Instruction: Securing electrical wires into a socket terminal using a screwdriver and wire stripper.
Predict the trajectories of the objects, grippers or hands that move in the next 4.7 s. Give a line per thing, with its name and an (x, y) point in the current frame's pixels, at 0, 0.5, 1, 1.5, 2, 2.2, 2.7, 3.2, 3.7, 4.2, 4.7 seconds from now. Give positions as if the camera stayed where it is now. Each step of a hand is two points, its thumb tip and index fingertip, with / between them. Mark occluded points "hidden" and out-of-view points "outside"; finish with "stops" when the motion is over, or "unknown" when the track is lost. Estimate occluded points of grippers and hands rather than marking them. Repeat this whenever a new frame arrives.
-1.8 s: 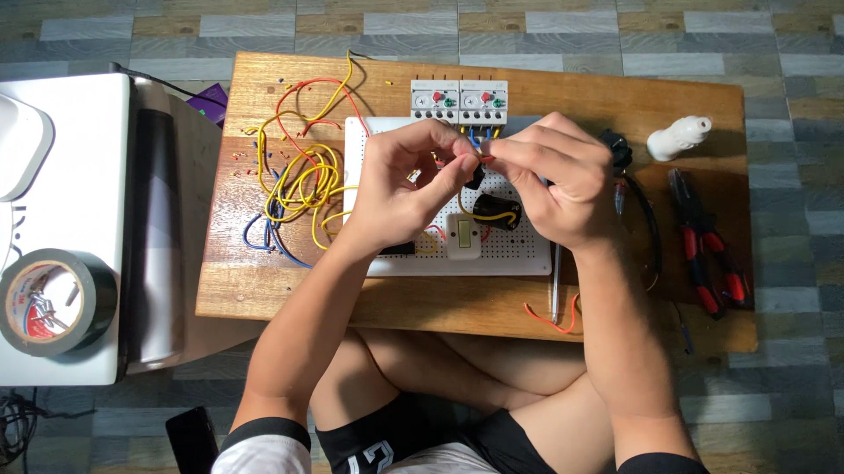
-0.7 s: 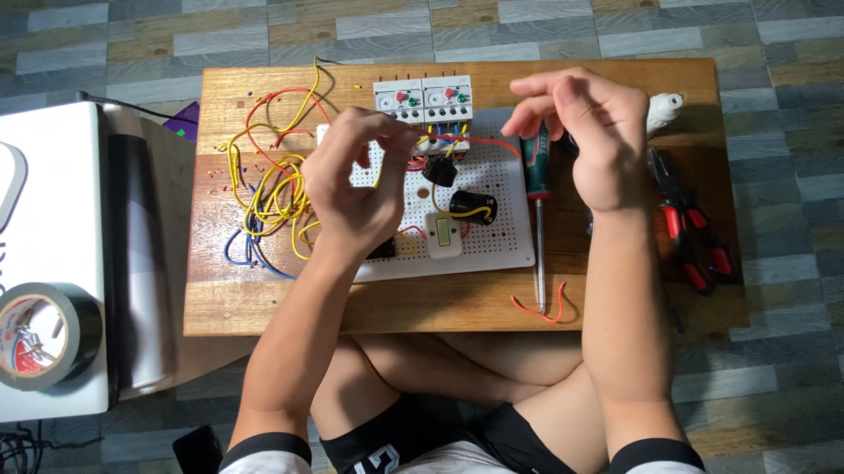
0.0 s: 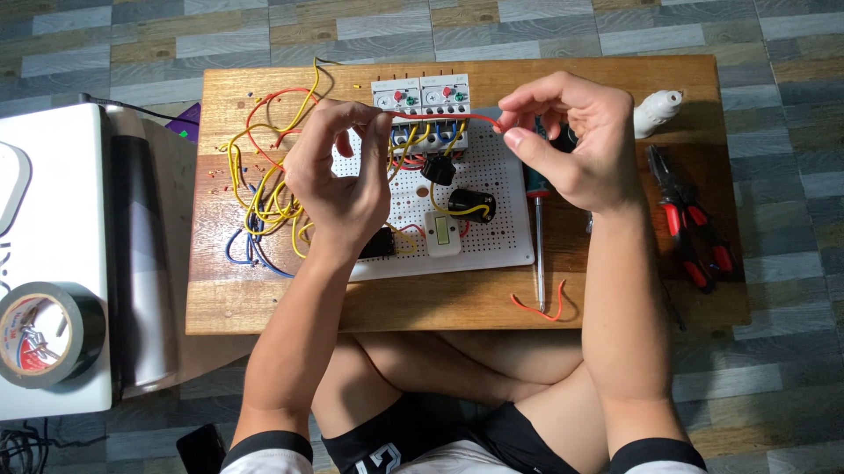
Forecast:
short red wire: (446, 117) (448, 121) (487, 109) (486, 111) (467, 136) (472, 138) (541, 86) (585, 74) (604, 65) (587, 69) (508, 165)
white perforated board with electrical components: (425, 195) (425, 195) (425, 195) (430, 196) (415, 193) (408, 194) (404, 197) stops
large green-handled screwdriver: (538, 198) (538, 198) (538, 198) (538, 198) (538, 198) (538, 198) (538, 198) (538, 198) (540, 215) (428, 174) (344, 181)
left hand: (388, 119)/(379, 122) (395, 123)/(385, 122) (450, 172)/(436, 130) (455, 223)/(476, 209) (455, 260)/(445, 207) (441, 260)/(433, 217) (460, 260)/(450, 215) (551, 215)/(537, 181) (554, 184)/(531, 118) (432, 154)/(365, 86) (344, 147)/(239, 89)
right hand: (511, 140)/(507, 110) (504, 135)/(503, 108) (501, 128)/(495, 122) (489, 132)/(492, 130) (477, 159)/(470, 149) (475, 160)/(473, 153) (525, 109)/(528, 99) (578, 74)/(579, 73) (594, 74)/(595, 65) (571, 88)/(566, 77) (517, 174)/(504, 158)

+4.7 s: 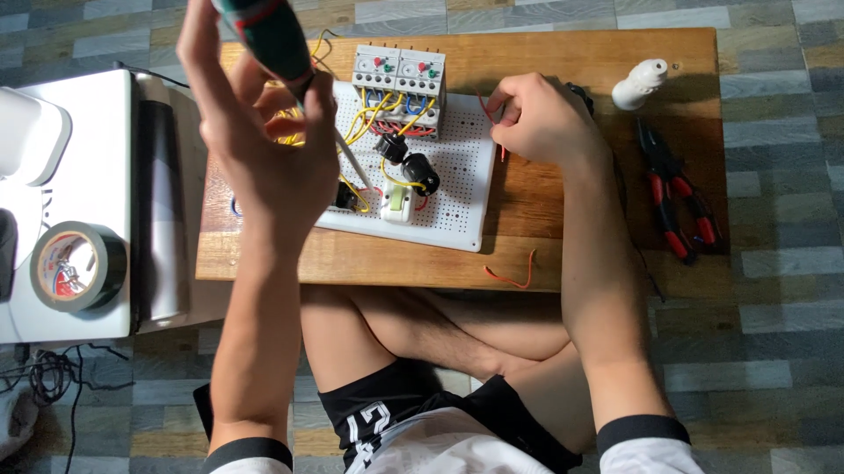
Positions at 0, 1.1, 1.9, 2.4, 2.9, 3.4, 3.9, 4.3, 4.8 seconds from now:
short red wire: (496, 124) (583, 40) (502, 62) (467, 96) (462, 98) (467, 109) (459, 138) (468, 126) (488, 99)
large green-handled screwdriver: (311, 103) (519, 171) stops
clear tester screwdriver with red cap: hidden (581, 160) (454, 175) (380, 142) (371, 115) (395, 71) (409, 74) (414, 80) (408, 87)
left hand: (320, 82)/(209, 4) (575, 178)/(575, 157) (450, 177)/(431, 151) (384, 151)/(361, 125) (379, 125)/(360, 82) (401, 105)/(389, 23) (416, 104)/(419, 49) (420, 114)/(422, 50) (423, 111)/(425, 65)
right hand: (504, 132)/(494, 118) (579, 55)/(598, 27) (476, 90)/(475, 73) (445, 121)/(444, 105) (446, 121)/(445, 108) (448, 140)/(454, 121) (444, 150)/(443, 138) (449, 144)/(443, 128) (465, 126)/(466, 87)

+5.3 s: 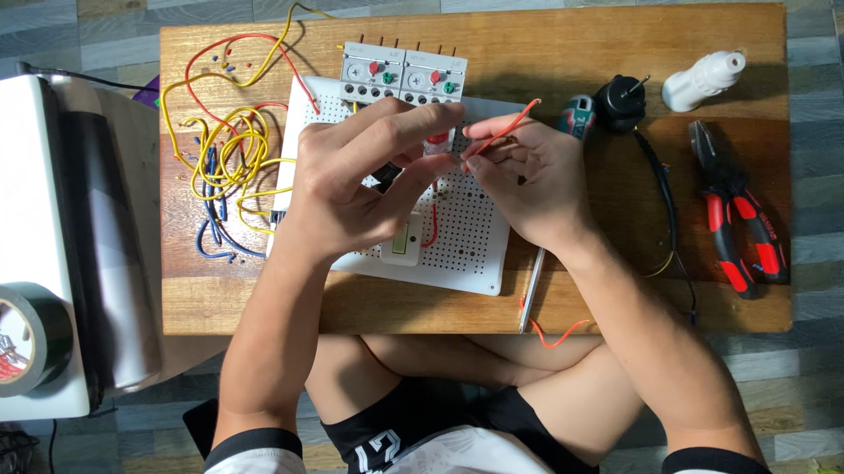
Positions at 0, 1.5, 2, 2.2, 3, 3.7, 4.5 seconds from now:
short red wire: (498, 133) (488, 158) (483, 165) (478, 170) (475, 161) stops
left hand: (451, 160)/(455, 117) (465, 153)/(457, 118) (457, 160)/(464, 113) (445, 156)/(466, 120) (466, 153)/(452, 117) (438, 164)/(465, 121) (424, 163)/(463, 116)
right hand: (474, 168)/(472, 132) (464, 181)/(467, 164) (457, 181)/(457, 168) (463, 180)/(459, 168) (472, 172)/(463, 161) (464, 176)/(467, 171) (461, 180)/(465, 166)

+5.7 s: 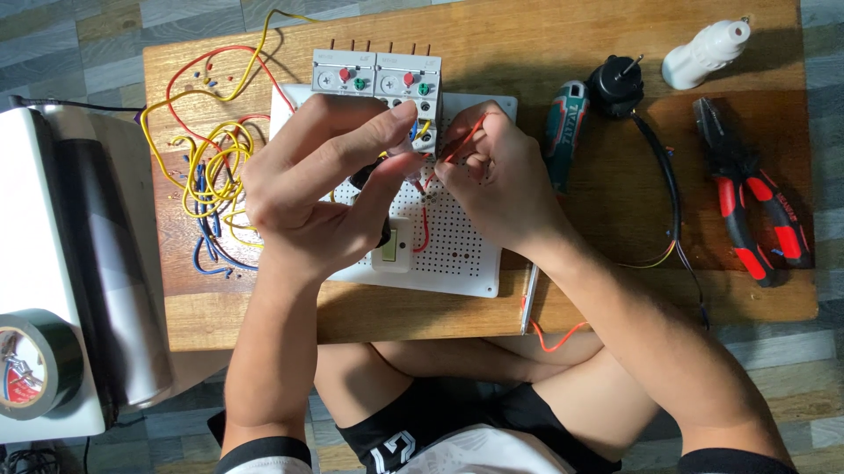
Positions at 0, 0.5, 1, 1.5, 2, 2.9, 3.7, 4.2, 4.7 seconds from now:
left hand: (421, 154)/(410, 117) (405, 166)/(422, 116) (421, 158)/(426, 118) (417, 156)/(426, 114) (416, 153)/(424, 109) (412, 145)/(415, 103) (432, 159)/(414, 117) (408, 175)/(421, 121) (402, 162)/(410, 109)
right hand: (448, 169)/(447, 141) (445, 171)/(447, 160) (441, 170)/(449, 147) (446, 211)/(451, 148) (434, 222)/(451, 173) (441, 178)/(441, 174) (440, 172)/(446, 162) (441, 173)/(443, 167) (441, 172)/(450, 152)

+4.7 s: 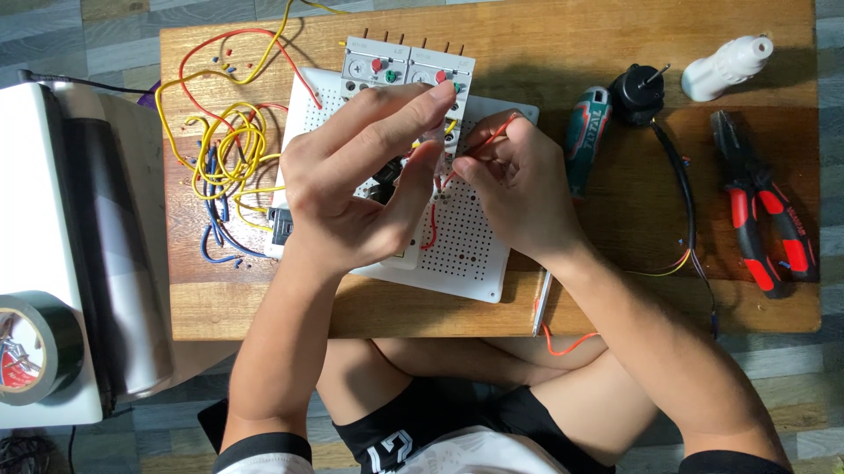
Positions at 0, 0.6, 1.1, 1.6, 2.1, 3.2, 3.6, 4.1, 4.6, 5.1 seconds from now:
short red wire: (480, 145) (482, 146) (484, 148) (483, 148) (479, 152) (487, 160) (485, 159) (489, 159) (493, 158) (488, 162)
clear tester screwdriver with red cap: (437, 142) (433, 145) (432, 146) (432, 142) (432, 139) (439, 144) (441, 149) (441, 156) (436, 168) (435, 158)
left hand: (431, 150)/(448, 95) (468, 155)/(450, 116) (464, 152)/(448, 116) (458, 146)/(446, 112) (453, 146)/(447, 109) (455, 146)/(452, 109) (446, 162)/(458, 111) (447, 167)/(464, 117) (476, 175)/(457, 140) (470, 157)/(456, 125)
right hand: (461, 165)/(471, 146) (464, 166)/(464, 156) (460, 168)/(465, 161) (460, 168)/(462, 159) (454, 171)/(461, 161) (457, 184)/(465, 168) (454, 187)/(464, 165) (456, 190)/(467, 164) (448, 183)/(466, 169) (451, 188)/(460, 166)

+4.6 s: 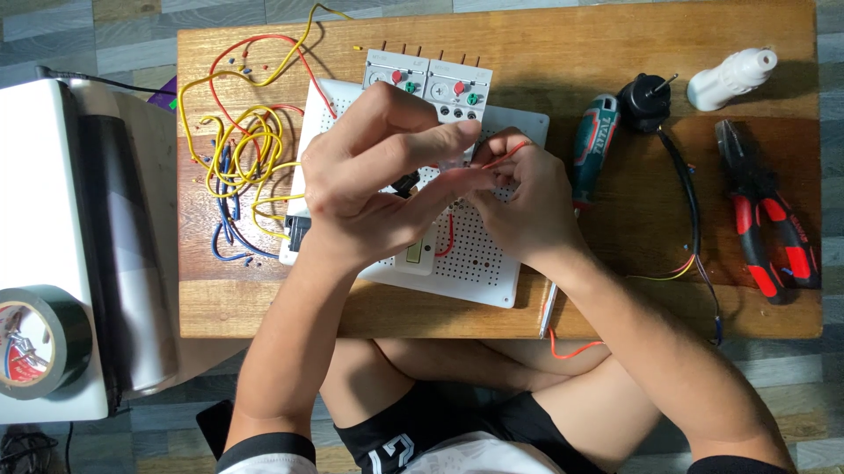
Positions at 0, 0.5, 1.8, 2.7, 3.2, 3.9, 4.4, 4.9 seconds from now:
clear tester screwdriver with red cap: (452, 163) (451, 154) (461, 152) (460, 151) (458, 155) (466, 165) (467, 164) (470, 159)
left hand: (490, 171)/(474, 135) (484, 154)/(474, 121) (450, 162)/(482, 112) (456, 151)/(474, 107) (446, 146)/(476, 106) (482, 174)/(494, 127) (492, 166)/(491, 123) (473, 166)/(491, 118)

